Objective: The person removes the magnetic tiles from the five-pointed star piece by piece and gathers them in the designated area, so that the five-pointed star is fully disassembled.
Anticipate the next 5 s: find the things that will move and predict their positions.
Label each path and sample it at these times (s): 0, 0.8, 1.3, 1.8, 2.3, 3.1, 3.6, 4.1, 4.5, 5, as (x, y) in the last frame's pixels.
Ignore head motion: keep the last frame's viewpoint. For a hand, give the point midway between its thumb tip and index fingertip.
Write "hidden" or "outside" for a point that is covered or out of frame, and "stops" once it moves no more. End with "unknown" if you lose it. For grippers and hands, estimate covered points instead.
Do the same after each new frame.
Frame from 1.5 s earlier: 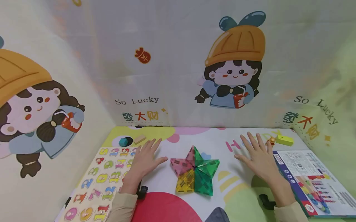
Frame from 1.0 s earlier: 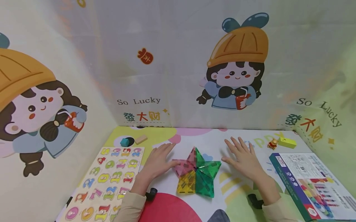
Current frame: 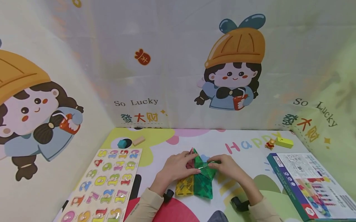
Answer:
green triangular magnetic tile: (206, 165) (207, 163) (209, 161) (222, 149) (225, 144) stops
green triangular magnetic tile: (209, 173) (209, 173) (209, 173) (209, 173) (209, 173) (211, 172) (211, 171) (216, 164) (226, 156) (227, 154)
left hand: (200, 164) (200, 164) (201, 171) stops
right hand: (208, 165) (211, 162) (214, 160) (230, 149) (233, 143) (214, 171) (215, 170) (222, 163) (233, 153) (234, 152)

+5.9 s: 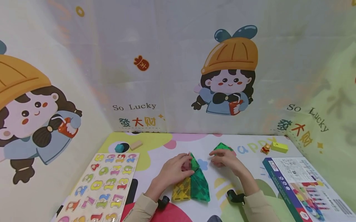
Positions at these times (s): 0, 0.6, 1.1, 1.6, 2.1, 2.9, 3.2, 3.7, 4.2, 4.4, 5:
small green triangular magnetic tile: (199, 175) (199, 175) (199, 175) (199, 175) (199, 175) (198, 176) (198, 177) (207, 174) (222, 173) (224, 173) (227, 173)
right hand: (212, 158) (194, 161) (194, 161) (201, 169) (202, 167) (201, 172) (197, 175) (209, 170) (229, 169) (231, 170) (206, 166)

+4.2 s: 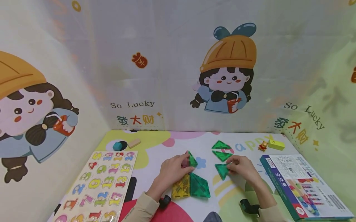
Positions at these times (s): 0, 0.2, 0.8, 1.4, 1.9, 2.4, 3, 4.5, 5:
green triangular magnetic tile: (192, 160) (192, 160) (192, 160) (191, 160) (192, 159) (195, 154) (196, 141) stops
right hand: (227, 167) (229, 167) (205, 164) (193, 161) (193, 157) (199, 153) (198, 137) (189, 169) (190, 168)

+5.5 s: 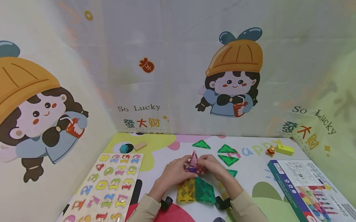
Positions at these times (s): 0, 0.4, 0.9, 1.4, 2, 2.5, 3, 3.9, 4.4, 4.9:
pink triangular magnetic tile: (194, 160) (201, 155) stops
purple triangular magnetic tile: (192, 170) (192, 170) (192, 170) (193, 169) (195, 167) (204, 169) (200, 169) (201, 167) stops
pink triangular magnetic tile: hidden hidden hidden hidden (185, 171) (185, 171) (183, 171) (185, 166) (176, 146) (176, 146)
left hand: (195, 167) (195, 172) (192, 175) (191, 176) (190, 176) (187, 173) (180, 172) (180, 167) (173, 147) (169, 149)
right hand: (198, 166) (206, 155) (206, 156) (196, 166) (200, 163) (208, 166) (200, 171) (192, 178) stops

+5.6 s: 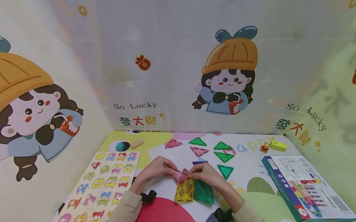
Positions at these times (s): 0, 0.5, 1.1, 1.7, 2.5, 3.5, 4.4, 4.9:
pink triangular magnetic tile: (179, 176) (179, 175) (175, 156) stops
teal green triangular magnetic tile: (200, 194) (200, 194) (200, 194) (200, 194) (200, 194) (200, 194) (201, 204) (202, 205)
joined yellow magnetic tiles: (185, 192) (185, 192) (185, 192) (185, 192) (185, 192) (185, 195) (185, 198) (185, 201)
left hand: (176, 173) (175, 172) (169, 156) (167, 158) (182, 178) (182, 185) (189, 194) (186, 194)
right hand: (188, 177) (188, 178) (189, 179) (189, 179) (189, 181) (194, 185) (208, 196) (210, 195)

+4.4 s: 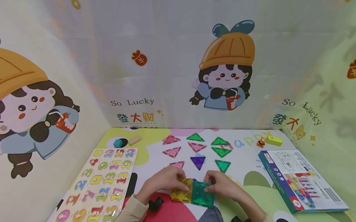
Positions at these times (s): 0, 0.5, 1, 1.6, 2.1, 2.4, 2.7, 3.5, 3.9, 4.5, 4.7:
teal green triangular magnetic tile: (206, 191) (206, 192) (235, 170) (243, 163) stops
teal green triangular magnetic tile: (199, 198) (199, 199) (199, 199) (199, 199) (197, 197) (196, 196) (197, 194) (200, 190) (203, 185) (241, 177) (242, 179)
right hand: (206, 191) (208, 190) (232, 166) (246, 159) (203, 201) (194, 202) (196, 201) (203, 196) (209, 190) (245, 177) (247, 179)

